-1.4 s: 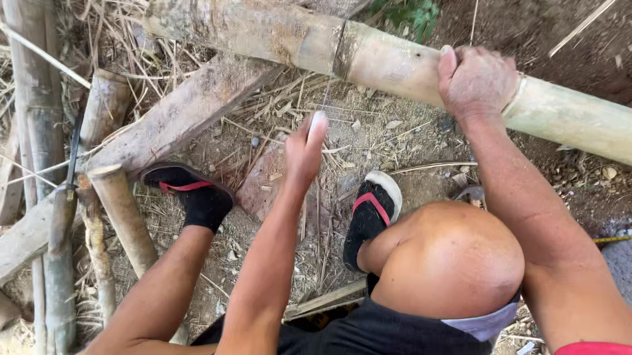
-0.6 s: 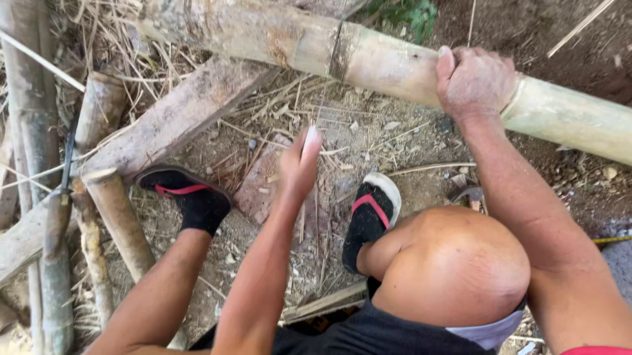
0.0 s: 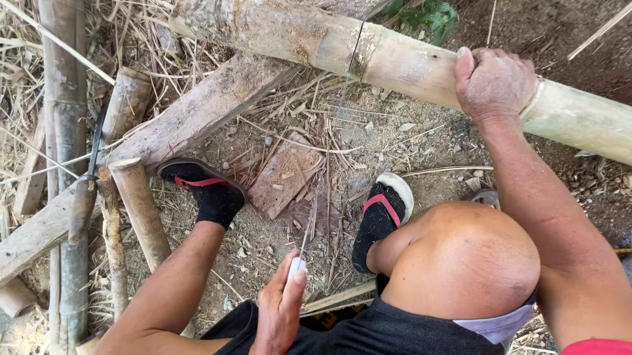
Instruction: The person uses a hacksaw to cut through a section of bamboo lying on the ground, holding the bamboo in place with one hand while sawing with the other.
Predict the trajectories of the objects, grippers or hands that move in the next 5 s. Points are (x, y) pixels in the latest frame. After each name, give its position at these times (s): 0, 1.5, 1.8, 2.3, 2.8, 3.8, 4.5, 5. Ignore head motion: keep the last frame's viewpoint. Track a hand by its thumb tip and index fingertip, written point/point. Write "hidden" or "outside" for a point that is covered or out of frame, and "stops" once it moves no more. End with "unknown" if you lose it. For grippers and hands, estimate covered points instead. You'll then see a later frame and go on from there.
hand saw with white and black handle: (313, 212) (335, 125) (318, 187) (342, 102) (337, 104) (323, 150) (325, 166) (337, 99)
left hand: (301, 266)/(300, 251) (322, 177)/(321, 168) (305, 238)/(301, 227) (327, 155)/(324, 149) (328, 145)/(325, 144) (309, 242)/(300, 218) (309, 233)/(307, 217) (328, 142)/(324, 130)

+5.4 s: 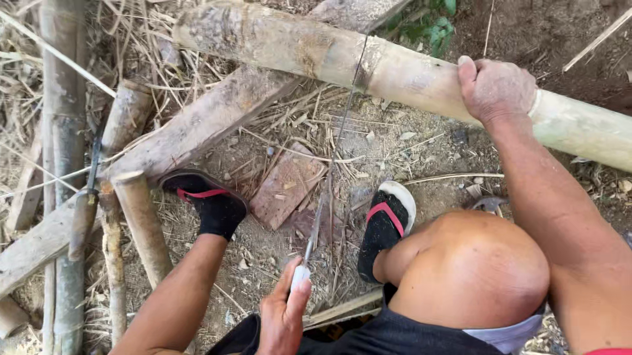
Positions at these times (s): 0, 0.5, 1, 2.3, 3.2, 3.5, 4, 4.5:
hand saw with white and black handle: (319, 209) (344, 121) (336, 134) (316, 214) (326, 176) (305, 164) (301, 161) (306, 168)
left hand: (306, 271)/(298, 252) (332, 174)/(327, 162) (332, 179)/(330, 173) (303, 280)/(296, 260) (317, 231)/(307, 215) (301, 228)/(296, 212) (309, 234)/(295, 211) (299, 230)/(289, 210)
right hand: (464, 59)/(474, 79) (463, 63)/(472, 86) (459, 63)/(468, 83) (459, 58)/(471, 85) (460, 54)/(470, 81) (425, 41)/(438, 75) (388, 81)/(415, 56) (385, 109)/(399, 45)

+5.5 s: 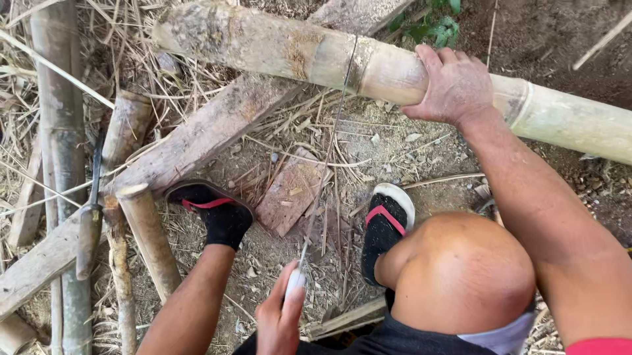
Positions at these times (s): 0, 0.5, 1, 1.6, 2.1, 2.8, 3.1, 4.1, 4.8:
hand saw with white and black handle: (314, 212) (334, 149) (337, 108) (312, 221) (338, 116) (345, 78) (343, 82) (340, 106) (334, 118)
left hand: (298, 275)/(291, 255) (324, 202)/(319, 185) (330, 159)/(322, 148) (302, 290)/(291, 265) (329, 175)/(322, 159) (343, 114)/(334, 100) (342, 117)/(336, 110) (332, 151)/(327, 143) (331, 144)/(325, 132)

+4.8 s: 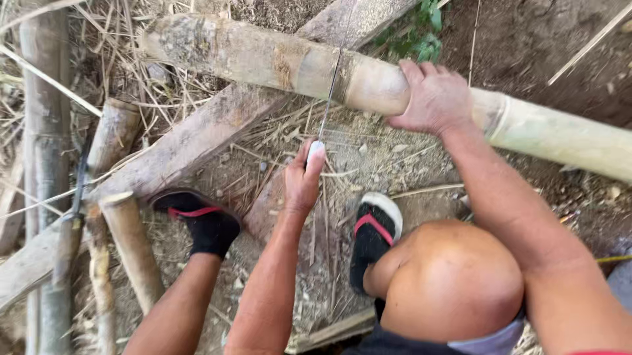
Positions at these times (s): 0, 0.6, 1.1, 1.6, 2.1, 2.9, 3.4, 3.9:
hand saw with white and black handle: (325, 116) (303, 208) (322, 151) (331, 106) (302, 227) (305, 212) (329, 101) (347, 151)
left hand: (321, 143)/(316, 130) (291, 269)/(286, 249) (310, 213)/(304, 194) (326, 142)/(325, 138) (292, 292)/(285, 271) (293, 281)/(286, 258) (325, 145)/(315, 130) (291, 288)/(283, 248)
right hand: (388, 118)/(410, 57) (394, 117)/(417, 50) (394, 119)/(414, 53) (395, 120)/(413, 57) (393, 119)/(412, 54) (395, 117)/(413, 50) (395, 112)/(414, 46) (440, 131)/(470, 84)

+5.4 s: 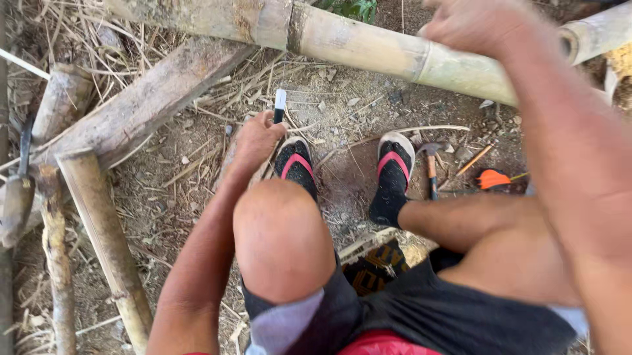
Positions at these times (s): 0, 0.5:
left hand: (281, 127)/(270, 115) (290, 116)/(272, 99)
right hand: (425, 37)/(435, 25) (347, 67)/(352, 12)

